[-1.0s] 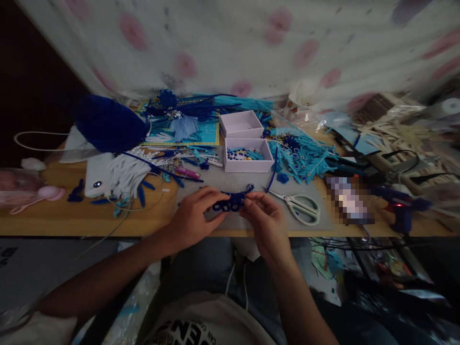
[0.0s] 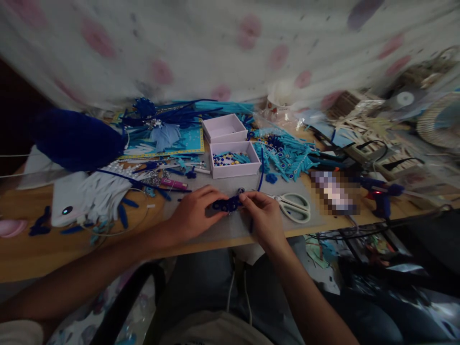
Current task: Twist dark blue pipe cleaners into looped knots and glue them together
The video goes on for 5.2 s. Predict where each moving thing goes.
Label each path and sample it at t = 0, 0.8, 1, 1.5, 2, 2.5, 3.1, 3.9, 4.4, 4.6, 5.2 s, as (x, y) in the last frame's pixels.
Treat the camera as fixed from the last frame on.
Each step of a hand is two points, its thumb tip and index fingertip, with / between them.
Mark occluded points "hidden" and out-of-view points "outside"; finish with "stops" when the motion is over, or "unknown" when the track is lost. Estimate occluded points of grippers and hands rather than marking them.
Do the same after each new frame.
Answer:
left hand: (225, 209)/(230, 200) (225, 214)/(228, 203) (228, 214)/(227, 202) (221, 212)/(229, 201) (226, 212)/(228, 200) (226, 210)/(227, 200) (220, 204)/(223, 201) (227, 202)/(229, 203) (233, 205)/(230, 205) (233, 200)/(230, 200) (230, 196)/(228, 197)
right hand: (239, 194)/(240, 197) (237, 196)/(236, 202) (235, 196)/(235, 201) (237, 196)/(236, 200) (237, 195)/(236, 198) (238, 195)/(236, 198) (235, 197)/(234, 200) (237, 190)/(236, 194) (235, 186)/(231, 190) (240, 191)/(242, 181) (229, 197)/(239, 192)

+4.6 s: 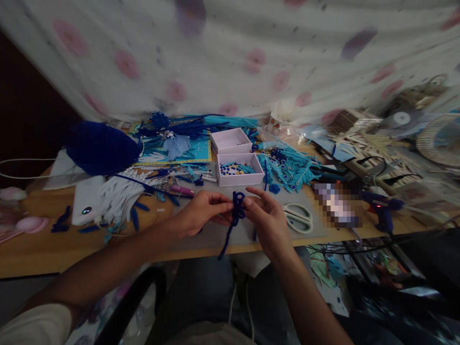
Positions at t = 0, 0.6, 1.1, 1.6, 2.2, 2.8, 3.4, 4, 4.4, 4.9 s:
dark blue looped pipe cleaner piece: (236, 213) (234, 208) (235, 207) (234, 208) (236, 209) (236, 208) (244, 207) (252, 211) (253, 215) (241, 222)
left hand: (238, 207)/(235, 207) (236, 204)/(234, 204) (236, 204)/(232, 204) (235, 204)/(233, 205) (238, 207)/(233, 207) (237, 205)/(236, 205) (228, 204)/(231, 206) (228, 261)/(226, 267) (220, 247)/(219, 261) (203, 217)/(199, 217)
right hand: (245, 199)/(247, 190) (235, 204)/(244, 201) (234, 204)/(243, 201) (234, 204)/(242, 202) (234, 205)/(244, 202) (238, 203)/(245, 201) (249, 201)/(252, 201) (259, 209)/(261, 207) (260, 210)/(261, 209) (248, 227)/(248, 222)

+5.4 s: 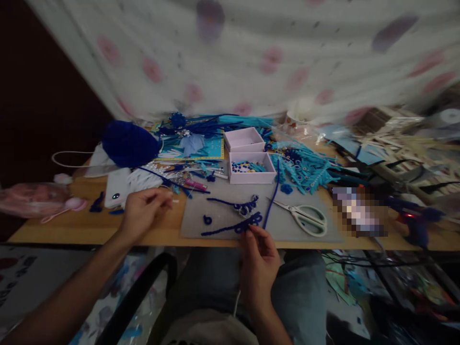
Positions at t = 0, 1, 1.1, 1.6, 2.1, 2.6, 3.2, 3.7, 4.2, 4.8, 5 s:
dark blue looped pipe cleaner piece: (243, 225) (225, 221) (218, 224) (204, 229) (210, 224) (218, 221) (219, 226) stops
left hand: (173, 191)/(170, 202) (195, 265)/(202, 277) (192, 253)/(203, 248) (185, 227)/(186, 230) (194, 207)/(199, 213) (217, 215)/(210, 210) (223, 220)/(216, 216) (225, 226)/(219, 213) (225, 225)/(220, 218) (217, 209)/(219, 216) (212, 206)/(211, 212)
right hand: (248, 231)/(250, 229) (231, 228)/(234, 224) (224, 231)/(227, 227) (210, 244)/(218, 234) (227, 221)/(227, 220) (233, 219)/(227, 219) (226, 226)/(229, 230) (229, 226)/(222, 221) (228, 231)/(223, 225) (229, 235)/(228, 224) (234, 234)/(231, 225)

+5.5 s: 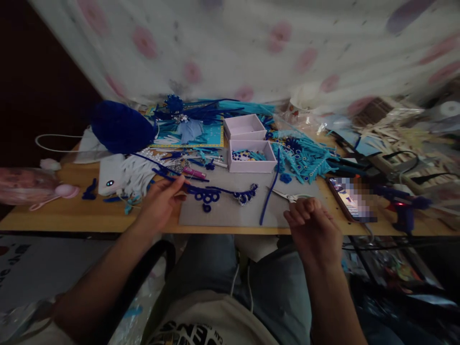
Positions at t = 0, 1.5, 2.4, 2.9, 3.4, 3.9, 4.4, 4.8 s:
dark blue looped pipe cleaner piece: (200, 193) (211, 198) (214, 202) (219, 205) (233, 206) (248, 213) (254, 224) (256, 225)
white-handled scissors: (295, 200) (295, 200) (295, 200) (295, 200) (301, 207) (325, 262) (301, 263) (298, 259)
left hand: (188, 177)/(185, 183) (195, 183)/(192, 187) (200, 186)/(197, 191) (206, 190)/(202, 195) (216, 189)/(213, 192) (231, 193)/(226, 197) (240, 203)/(234, 207) (242, 206)/(235, 209)
right hand: (312, 198)/(309, 213) (275, 202)/(266, 206) (250, 228)/(251, 204) (276, 197)/(259, 195) (311, 214)/(304, 199) (304, 298)/(305, 229) (273, 266)/(279, 234) (272, 263)/(278, 237)

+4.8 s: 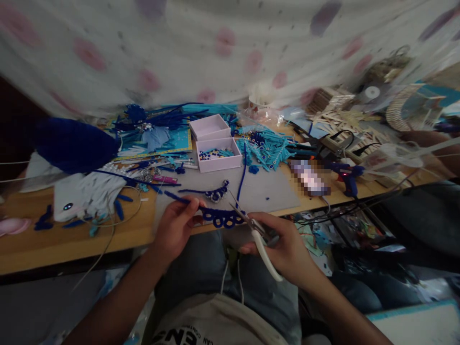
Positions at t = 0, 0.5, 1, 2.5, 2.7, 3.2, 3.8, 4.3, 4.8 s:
dark blue looped pipe cleaner piece: (218, 216) (219, 215) (220, 218) (221, 221) (221, 222) (222, 224) (223, 224) (222, 224) (204, 212)
white-handled scissors: (257, 238) (258, 238) (258, 243) (259, 249) (259, 249) (258, 245) (261, 249) (260, 249) (286, 210)
left hand: (201, 201)/(200, 205) (202, 201)/(200, 205) (206, 203)/(203, 206) (210, 204)/(206, 209) (209, 205)/(206, 210) (211, 207)/(207, 212) (213, 206)/(207, 211) (209, 207)/(205, 213) (188, 198)/(187, 201)
right hand: (238, 247)/(244, 223) (239, 245)/(243, 231) (240, 246)/(241, 228) (239, 247)/(240, 237) (240, 248)/(240, 234) (246, 241)/(242, 240) (244, 250)/(246, 241) (240, 251)/(242, 226) (274, 215)/(276, 203)

